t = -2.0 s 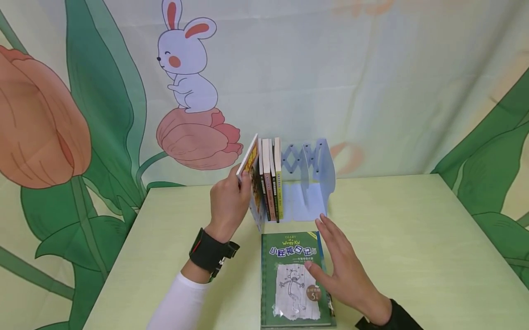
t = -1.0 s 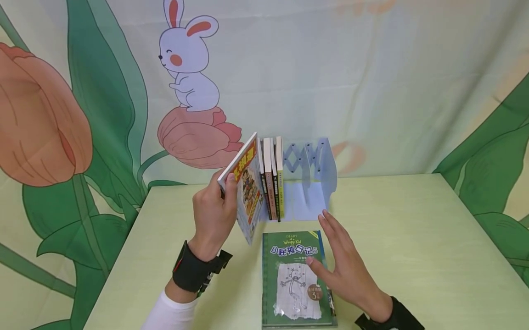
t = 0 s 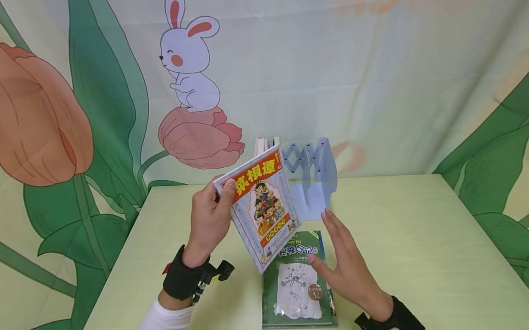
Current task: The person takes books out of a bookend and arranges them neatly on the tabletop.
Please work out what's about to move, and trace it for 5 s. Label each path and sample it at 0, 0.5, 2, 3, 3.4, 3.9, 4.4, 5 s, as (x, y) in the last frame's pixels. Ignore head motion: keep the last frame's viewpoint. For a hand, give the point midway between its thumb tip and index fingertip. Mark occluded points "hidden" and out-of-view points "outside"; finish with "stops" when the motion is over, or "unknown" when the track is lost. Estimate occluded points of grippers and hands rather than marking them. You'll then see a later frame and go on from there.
light blue book with red title banner: (260, 205) (275, 223) (291, 239) (297, 235) (299, 245) (300, 258) (298, 268) (297, 273)
left hand: (236, 179) (245, 185) (259, 189) (261, 211) (263, 217) (264, 222) (263, 231) (263, 236)
right hand: (304, 227) (308, 224) (307, 229) (311, 228) (310, 232) (309, 240) (307, 247) (306, 251)

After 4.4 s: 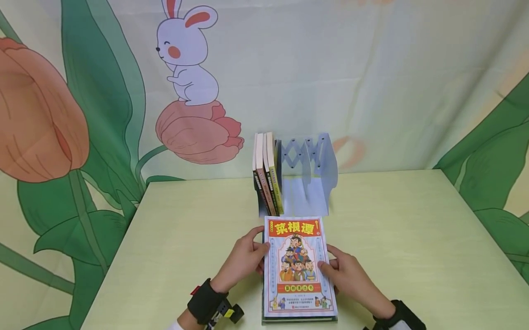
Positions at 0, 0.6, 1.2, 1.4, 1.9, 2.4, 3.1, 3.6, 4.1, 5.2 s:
left hand: (263, 227) (263, 232) (261, 235) (260, 234) (254, 215) (248, 191) (249, 172) (252, 169) (251, 170) (256, 173)
right hand: (307, 243) (306, 247) (306, 246) (306, 248) (309, 232) (303, 233) (297, 244) stops

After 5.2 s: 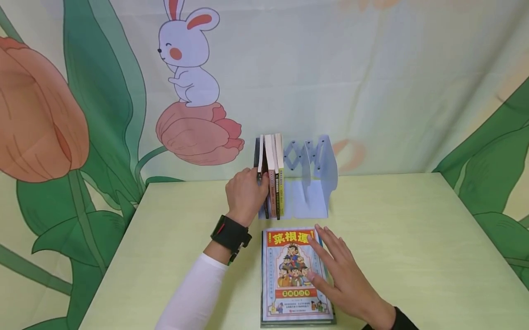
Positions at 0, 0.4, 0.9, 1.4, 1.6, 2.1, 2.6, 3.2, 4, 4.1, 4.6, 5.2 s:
dark Sherlock Holmes book: (260, 175) (260, 176) (259, 167) (256, 160) (256, 156) (253, 152) (250, 165) (265, 186) (278, 207) (278, 209) (290, 230) (295, 236)
left hand: (256, 175) (256, 177) (254, 171) (247, 167) (245, 163) (242, 162) (237, 170) (241, 179) (244, 182) (245, 182) (256, 189) (261, 190)
right hand: (298, 246) (299, 245) (300, 244) (301, 243) (301, 243) (301, 243) (301, 242) (304, 238) (313, 225) (313, 222) (316, 210) (310, 213)

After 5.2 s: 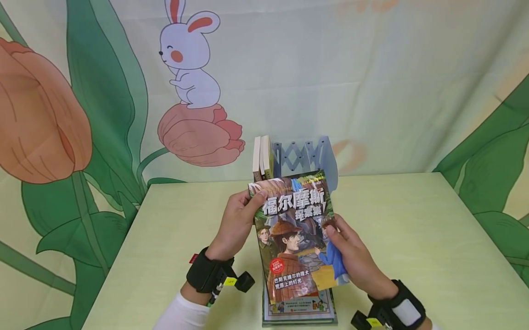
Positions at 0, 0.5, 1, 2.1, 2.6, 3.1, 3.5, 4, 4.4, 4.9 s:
dark Sherlock Holmes book: (298, 235) (299, 239) (308, 229) (301, 256) (298, 268) (298, 269) stops
left hand: (264, 191) (264, 192) (267, 203) (266, 230) (266, 241) (264, 243) (263, 245) (263, 244) (259, 227) (253, 202)
right hand: (312, 213) (313, 221) (321, 217) (309, 234) (305, 244) (306, 244) (305, 246) (307, 246) (307, 233) (305, 236)

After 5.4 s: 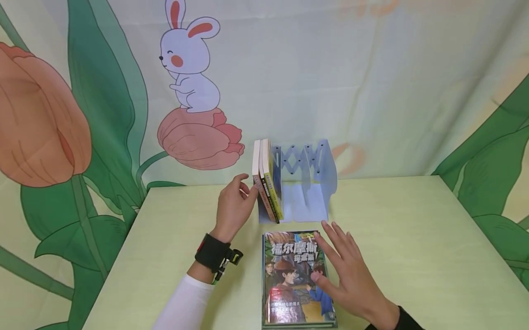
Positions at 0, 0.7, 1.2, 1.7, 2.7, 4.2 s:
peach and white book with tree picture: (258, 182) (259, 180) (263, 178) (261, 177) (258, 168) (247, 179)
left hand: (248, 179) (256, 173) (259, 175) (256, 174) (250, 169) (233, 182)
right hand: (303, 243) (301, 245) (303, 245) (304, 244) (309, 240) (309, 234)

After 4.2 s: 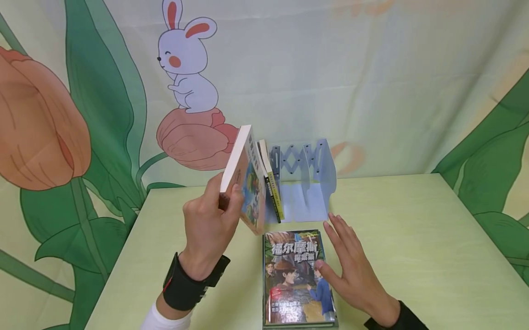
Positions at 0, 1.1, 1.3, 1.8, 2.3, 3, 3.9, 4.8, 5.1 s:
peach and white book with tree picture: (246, 179) (260, 193) (265, 197) (281, 207) (286, 216) (296, 208) (299, 227) (298, 253) (297, 262)
left hand: (232, 182) (233, 187) (237, 188) (246, 188) (251, 189) (264, 193) (264, 205) (264, 224) (265, 231)
right hand: (309, 233) (309, 197) (306, 186) (296, 183) (300, 193) (312, 194) (312, 214) (308, 228) (305, 235)

